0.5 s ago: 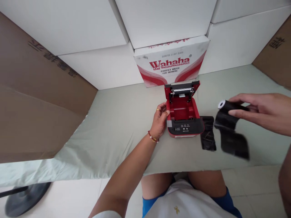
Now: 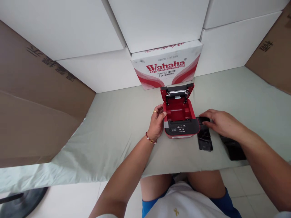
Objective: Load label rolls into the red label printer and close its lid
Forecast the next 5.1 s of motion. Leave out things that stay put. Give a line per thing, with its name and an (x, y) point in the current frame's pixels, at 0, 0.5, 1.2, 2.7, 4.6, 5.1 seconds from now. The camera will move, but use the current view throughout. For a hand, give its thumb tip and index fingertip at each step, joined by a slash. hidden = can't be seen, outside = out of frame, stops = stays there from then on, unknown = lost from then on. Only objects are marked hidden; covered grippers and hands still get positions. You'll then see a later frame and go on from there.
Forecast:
black label roll with narrow tail: (204, 122) (193, 118) (176, 111) hidden (178, 113) (177, 113)
left hand: (167, 111)/(164, 105) (161, 110)/(160, 107) (185, 136)/(191, 127) (186, 136)/(193, 132) (166, 117)/(164, 100) (168, 114)/(165, 101)

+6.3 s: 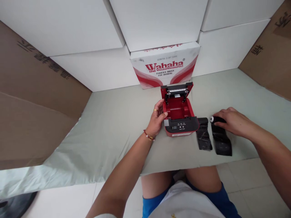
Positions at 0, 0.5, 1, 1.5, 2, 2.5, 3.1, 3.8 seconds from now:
black label roll with wide tail: (219, 120) (177, 109) (174, 111) (177, 112) (177, 112) (177, 112) hidden hidden
left hand: (168, 113)/(164, 100) (168, 113)/(165, 100) (169, 113)/(165, 100) (163, 110)/(160, 104) (180, 134)/(185, 132) (178, 135)/(184, 132) (163, 117)/(163, 106) (168, 123)/(157, 98)
right hand: (215, 122)/(212, 119) (182, 114)/(179, 110) (172, 110)/(170, 109) (189, 138)/(181, 131) (192, 135)/(182, 126) (196, 87)/(190, 76) (196, 120)/(183, 114) (192, 135)/(185, 129)

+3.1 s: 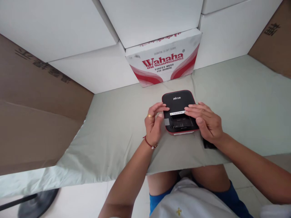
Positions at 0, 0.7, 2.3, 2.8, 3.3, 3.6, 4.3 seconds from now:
black label roll with narrow tail: (209, 144) (209, 144) (209, 144) (206, 119) (200, 119) (176, 107) (176, 110)
left hand: (162, 117)/(162, 106) (168, 122)/(155, 96) (167, 111)/(164, 103) (167, 110)/(164, 103) (156, 115)/(156, 107) (181, 138)/(178, 123) (186, 136)/(191, 127)
right hand: (198, 118)/(184, 112) (194, 135)/(186, 129) unknown

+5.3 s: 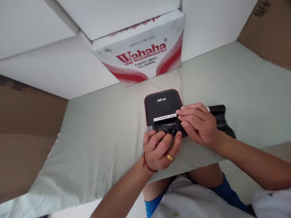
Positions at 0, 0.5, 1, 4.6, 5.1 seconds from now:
black label roll with wide tail: (216, 111) (216, 111) (216, 111) (224, 138) (166, 110)
left hand: (174, 137)/(181, 137) (180, 140)/(187, 137) (153, 126)/(141, 99) unknown
right hand: (183, 122)/(178, 122) (184, 131)/(178, 126) (182, 136)/(176, 135) (233, 147)/(205, 134) (168, 109)/(168, 109)

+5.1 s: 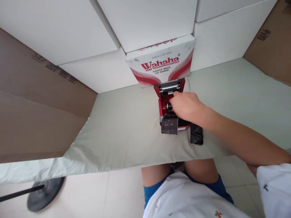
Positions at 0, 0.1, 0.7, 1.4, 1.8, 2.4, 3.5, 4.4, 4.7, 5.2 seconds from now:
right hand: (174, 107)/(174, 107) (173, 107)/(172, 106) (173, 106)/(171, 103) (173, 105)/(171, 105) (186, 80)/(184, 76) (188, 105)/(179, 102) (182, 131)/(177, 126) (179, 130)/(174, 127) (178, 130)/(174, 128) (176, 104)/(176, 108)

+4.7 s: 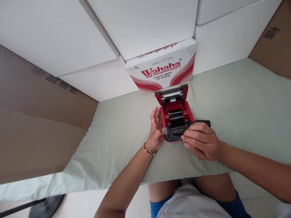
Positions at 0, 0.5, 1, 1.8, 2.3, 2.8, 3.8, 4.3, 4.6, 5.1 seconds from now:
black label roll with wide tail: (176, 116) (174, 117) (174, 117) (195, 134) (227, 160) stops
black label roll with narrow tail: (204, 124) (204, 124) (204, 124) (204, 124) (204, 124) (212, 124) (175, 118) (175, 118) hidden hidden
left hand: (167, 130)/(157, 108) (166, 130)/(161, 108) (167, 130)/(161, 109) (166, 130)/(161, 109) (158, 118)/(158, 114) (157, 122)/(158, 120) (181, 145)/(186, 135) (180, 144)/(189, 138) (180, 143)/(188, 137) (181, 143)/(187, 135)
right hand: (185, 143)/(180, 141) (180, 112)/(180, 117) (176, 112)/(175, 111) unknown

